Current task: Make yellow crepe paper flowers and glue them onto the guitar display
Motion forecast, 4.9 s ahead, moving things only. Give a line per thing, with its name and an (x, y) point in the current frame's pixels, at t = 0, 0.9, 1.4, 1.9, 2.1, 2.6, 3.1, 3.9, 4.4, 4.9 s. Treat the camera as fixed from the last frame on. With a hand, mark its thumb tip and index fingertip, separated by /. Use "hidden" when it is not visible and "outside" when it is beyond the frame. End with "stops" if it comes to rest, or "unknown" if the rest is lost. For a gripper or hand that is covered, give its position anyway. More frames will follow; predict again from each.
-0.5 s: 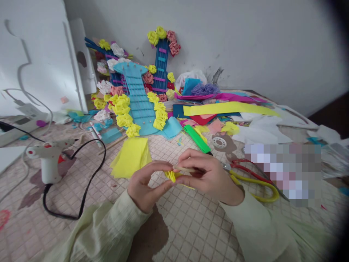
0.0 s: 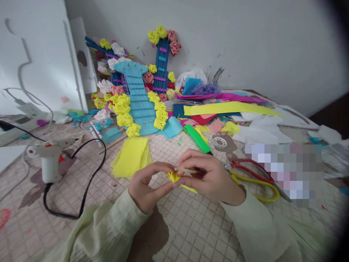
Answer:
yellow crepe paper petals: (174, 177) (173, 178) (172, 177) (169, 171) (170, 172) (170, 181) (171, 182) (172, 187) (173, 184) (171, 182)
thin wooden stick: (187, 171) (182, 172) (177, 170) (175, 162) (170, 167) (176, 167) hidden hidden hidden (180, 171)
left hand: (175, 185)/(173, 174) (173, 181)/(170, 167) (177, 177)/(170, 175) (171, 171)/(166, 166) (170, 172)/(170, 165) (169, 169)/(173, 169) (169, 168)/(172, 171) (171, 172)/(173, 175) (172, 172)/(174, 173) (171, 173)/(173, 171)
right hand: (177, 182)/(179, 177) (177, 176)/(173, 158) (176, 176)/(171, 160) (180, 166)/(170, 165) (177, 169)/(170, 169) (176, 170)/(169, 163) (177, 170)/(169, 169) (175, 170)/(172, 172) (175, 171)/(174, 171) (176, 171)/(172, 163)

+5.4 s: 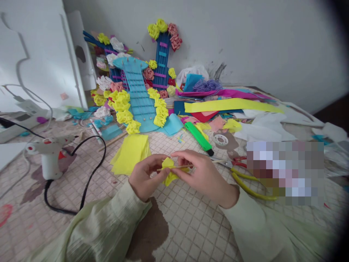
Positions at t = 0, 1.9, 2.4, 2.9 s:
white hot glue gun: (50, 155) (50, 155) (61, 171) (87, 208)
left hand: (170, 170)/(170, 161) (47, 178)/(75, 178) unknown
right hand: (174, 169)/(171, 158) (178, 164)/(175, 165) stops

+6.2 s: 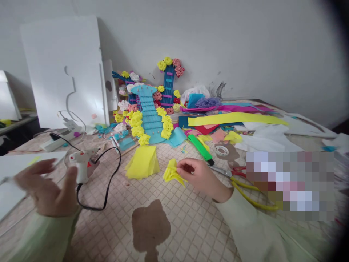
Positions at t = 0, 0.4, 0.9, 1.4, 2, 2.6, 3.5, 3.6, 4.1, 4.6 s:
yellow crepe paper petals: (172, 172) (173, 168) (172, 171) (170, 172) (170, 171) (169, 171) (168, 172) (168, 171) (164, 165) (163, 164)
left hand: (77, 170)/(58, 157) (180, 172)/(179, 170) (170, 173)/(172, 168) (169, 175)/(170, 174) (172, 179)/(169, 171) (171, 179)/(169, 169) (171, 180)/(169, 168) (171, 179)/(168, 168) (167, 172)/(163, 161) (165, 169)/(161, 161)
right hand: (179, 170)/(176, 172) (180, 167)/(178, 168) (177, 171)/(174, 171) (177, 172)/(174, 172) (177, 172)/(174, 171) (175, 174)/(174, 172) (173, 178)/(175, 172) (173, 177)/(176, 174) (178, 165)/(178, 170) (176, 168)/(179, 172)

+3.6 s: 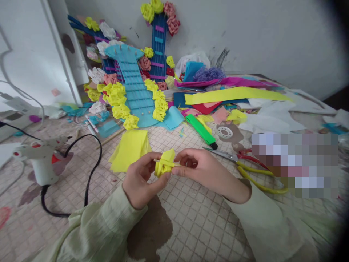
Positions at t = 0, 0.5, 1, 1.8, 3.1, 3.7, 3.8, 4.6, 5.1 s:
yellow crepe paper petals: (165, 163) (160, 156) (159, 154) (159, 157) (171, 169) (171, 176) (171, 176) (172, 179) (175, 182)
thin wooden stick: hidden (180, 160) (175, 160) (173, 159) (168, 159) (166, 160) (165, 160) (162, 162) (165, 164)
left hand: (171, 174)/(166, 160) (165, 166)/(158, 151) (162, 162)/(155, 150) (164, 163)/(159, 154) (169, 164)/(172, 166) (169, 161)/(172, 168) (169, 162)/(173, 167) (172, 165)/(175, 168) (171, 173)/(178, 171)
right hand: (172, 171)/(175, 166) (179, 155)/(179, 161) (177, 158)/(181, 163) (178, 160)/(180, 163) (178, 162)/(177, 161) (176, 168)/(166, 167) (176, 168)/(166, 164) (177, 168)/(164, 164) (174, 166)/(170, 168)

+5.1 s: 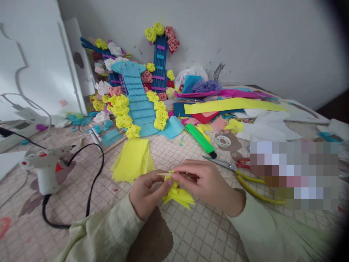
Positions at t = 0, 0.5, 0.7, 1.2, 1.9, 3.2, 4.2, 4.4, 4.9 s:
yellow crepe paper petals: (176, 192) (174, 191) (173, 191) (176, 190) (175, 184) (175, 179) stops
left hand: (172, 183)/(178, 180) (172, 177)/(175, 177) (172, 176)/(176, 178) (169, 178)/(175, 176) (172, 180)/(177, 177) (173, 174)/(175, 177) (170, 177)/(169, 172) (148, 187)/(150, 183) (58, 170)/(43, 176)
right hand: (175, 176)/(170, 177) (177, 178)/(165, 177) (176, 178)/(165, 177) (173, 178)/(168, 179) (175, 173)/(171, 174) (178, 171)/(173, 173) (180, 169)/(176, 173) stops

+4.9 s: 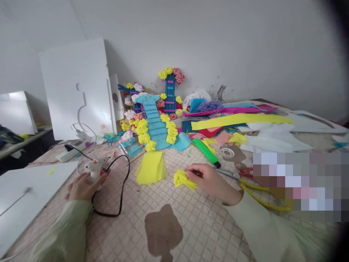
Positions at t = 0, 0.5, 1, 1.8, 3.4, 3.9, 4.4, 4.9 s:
white hot glue gun: (94, 170) (112, 188) (166, 216) (165, 218) hidden (98, 172) stops
left hand: (104, 173)/(94, 177) (124, 193)/(122, 184) (162, 225)/(160, 208) (163, 226)/(159, 214) unknown

